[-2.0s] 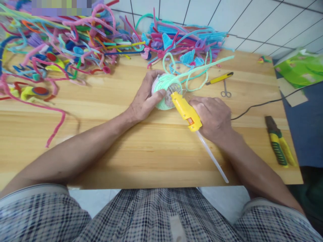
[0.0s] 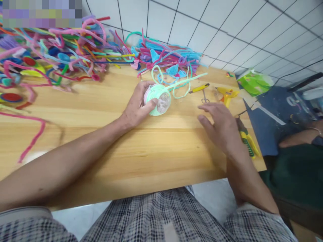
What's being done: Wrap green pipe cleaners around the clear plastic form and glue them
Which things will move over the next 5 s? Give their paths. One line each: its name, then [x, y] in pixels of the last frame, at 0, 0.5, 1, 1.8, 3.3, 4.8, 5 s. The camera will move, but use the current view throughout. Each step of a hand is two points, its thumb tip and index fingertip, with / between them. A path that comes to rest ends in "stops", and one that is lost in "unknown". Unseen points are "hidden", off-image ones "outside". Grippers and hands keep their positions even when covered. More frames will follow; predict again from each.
right hand: [199, 115]/[197, 108] [164, 110]/[157, 94] [162, 111]/[157, 96] [161, 112]/[157, 97] [160, 114]/[159, 95] [159, 113]/[157, 97] [158, 114]/[159, 95]

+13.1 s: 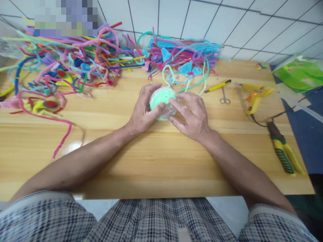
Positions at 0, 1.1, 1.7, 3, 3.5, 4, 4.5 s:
left hand: [164, 108]/[160, 87] [165, 108]/[160, 89] [164, 107]/[159, 88] [164, 108]/[161, 88] [166, 110]/[163, 89] [169, 114]/[168, 92] [166, 112]/[163, 89]
right hand: [169, 117]/[167, 99] [170, 117]/[167, 98] [170, 117]/[168, 99] [170, 117]/[171, 101] [179, 109]/[174, 99] [179, 105]/[174, 105] [179, 105]/[179, 100]

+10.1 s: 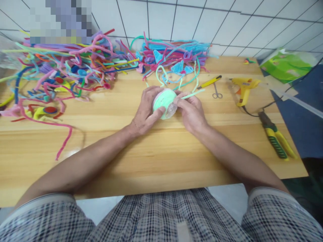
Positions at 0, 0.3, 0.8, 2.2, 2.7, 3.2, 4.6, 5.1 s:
yellow hot glue gun: [245, 87] [245, 87] [245, 87] [246, 88] [212, 99] [196, 111] [193, 117] [192, 116]
left hand: [164, 113]/[165, 91] [167, 117]/[164, 90] [167, 117]/[165, 89] [169, 114]/[167, 89] [164, 106]/[159, 85] [166, 109]/[162, 86] stops
right hand: [171, 99]/[177, 101] [170, 99]/[177, 101] [172, 98]/[178, 100] [238, 93]/[241, 92] [206, 106]/[204, 99] [195, 117]/[189, 109] [192, 120]/[187, 115] [191, 120]/[187, 113]

